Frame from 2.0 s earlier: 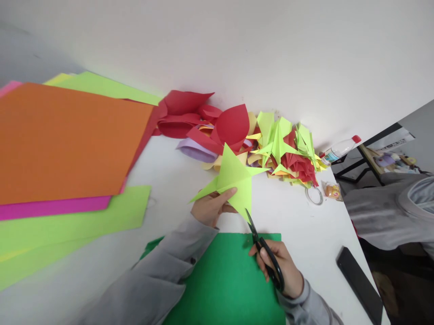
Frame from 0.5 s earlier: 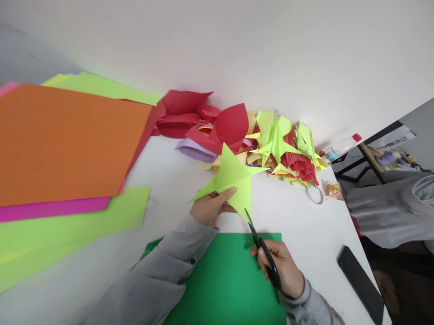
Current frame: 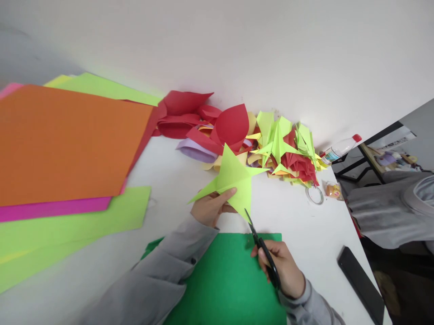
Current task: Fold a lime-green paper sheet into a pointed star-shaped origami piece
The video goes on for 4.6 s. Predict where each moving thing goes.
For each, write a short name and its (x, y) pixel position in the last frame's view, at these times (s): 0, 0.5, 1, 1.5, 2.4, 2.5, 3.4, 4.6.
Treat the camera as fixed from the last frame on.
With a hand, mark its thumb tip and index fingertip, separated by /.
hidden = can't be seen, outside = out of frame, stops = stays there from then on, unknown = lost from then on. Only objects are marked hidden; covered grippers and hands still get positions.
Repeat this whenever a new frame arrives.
lime-green star-shaped origami: (235, 179) (235, 179) (236, 179) (238, 180) (245, 187) stops
left hand: (240, 191)/(239, 184) (240, 191)/(238, 184) (239, 191)/(238, 185) (242, 193)/(238, 191) (249, 201)/(246, 205) (249, 201)/(246, 204) (250, 201)/(248, 201) (252, 204)/(250, 204)
right hand: (257, 248)/(253, 260) (257, 248)/(253, 260) (258, 247)/(253, 260) (259, 246)/(250, 256) (263, 247)/(251, 259) stops

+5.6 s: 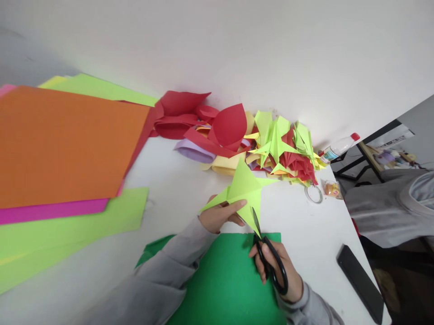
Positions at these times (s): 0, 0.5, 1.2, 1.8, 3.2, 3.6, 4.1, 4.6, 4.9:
left hand: (249, 202)/(247, 204) (249, 202)/(247, 203) (248, 201)/(247, 201) (248, 201)/(246, 201) (249, 202)/(247, 199) (249, 202)/(247, 199) (253, 206)/(249, 213) (256, 210)/(251, 218) (255, 209)/(250, 218)

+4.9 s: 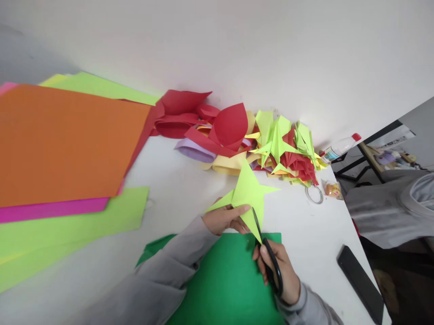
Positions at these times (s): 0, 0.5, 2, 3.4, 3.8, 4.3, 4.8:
lime-green star-shaped origami: (248, 194) (248, 194) (248, 196) (249, 196) (242, 188) (238, 184) (245, 194)
black scissors: (264, 246) (265, 246) (265, 248) (265, 247) (264, 246) (305, 210) (311, 200)
left hand: (256, 209)/(250, 218) (255, 209)/(251, 217) (255, 209)/(250, 223) (256, 211)/(252, 216) (251, 203)/(248, 204) (248, 200)/(245, 195) (252, 209)/(248, 201)
right hand: (260, 246)/(254, 262) (259, 245)/(256, 262) (259, 250)/(252, 262) (257, 246)/(259, 264) (258, 247)/(253, 261) (300, 214)/(302, 219) (314, 207)/(316, 203)

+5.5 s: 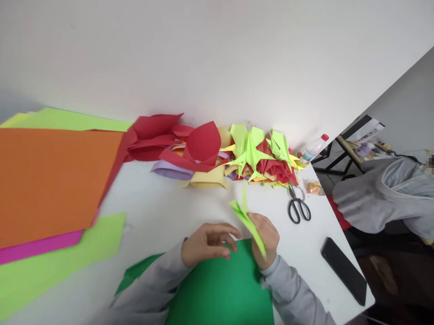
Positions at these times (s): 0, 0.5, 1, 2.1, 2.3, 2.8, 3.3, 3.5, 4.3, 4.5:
lime-green star-shaped origami: (248, 222) (238, 224) (231, 263) (229, 257) (230, 258) (235, 252) stops
left hand: (232, 249)/(237, 239) (230, 230)/(231, 222) (230, 255)/(233, 245) (212, 304)/(226, 288) (216, 297)/(223, 289) (218, 271)/(223, 278) (225, 275)/(228, 278) (226, 272)/(226, 277) (226, 262)/(222, 277) (226, 261)/(221, 275)
right hand: (253, 229)/(245, 219) (241, 240)/(234, 237) (265, 237)/(257, 238) (237, 264)/(234, 266) (239, 266)/(235, 265) (243, 264)/(242, 269) stops

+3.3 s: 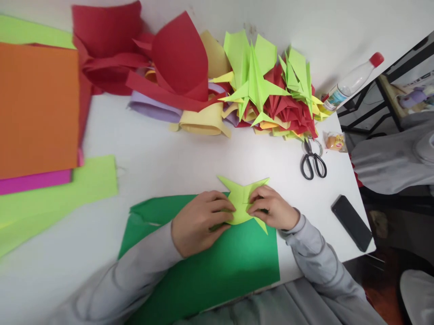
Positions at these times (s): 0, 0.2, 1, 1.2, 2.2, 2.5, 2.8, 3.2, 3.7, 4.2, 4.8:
left hand: (230, 219)/(233, 222) (231, 217)/(232, 221) (230, 209)/(227, 220) (230, 208)/(226, 219) (231, 209)/(226, 220) (230, 209)/(225, 219) (231, 209)/(225, 220) (231, 209)/(225, 219) (231, 209)/(225, 219) (231, 208)/(226, 218) (230, 209)/(228, 206)

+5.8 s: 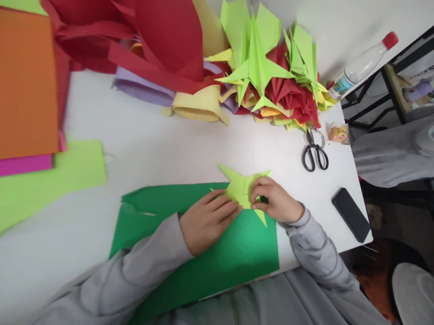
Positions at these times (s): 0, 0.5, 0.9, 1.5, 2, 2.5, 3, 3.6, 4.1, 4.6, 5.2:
lime-green star-shaped origami: (239, 190) (239, 191) (240, 191) (239, 182) stops
left hand: (230, 216)/(242, 211) (230, 215)/(243, 212) (229, 214)/(242, 211) (232, 207)/(239, 202) (229, 207)/(237, 202) (220, 212)/(232, 206) (220, 211)/(230, 202) (236, 216)/(239, 201) (233, 211)/(236, 203) (228, 212)/(235, 203) (230, 209)/(234, 202)
right hand: (250, 206)/(251, 206) (247, 205)/(250, 205) (254, 205)/(254, 208) (246, 197)/(255, 199) (249, 194)/(255, 197) (250, 193)/(256, 197) (250, 193)/(256, 197) (249, 196)/(255, 198) (245, 195)/(254, 198) (243, 193)/(256, 197) (249, 191)/(259, 194)

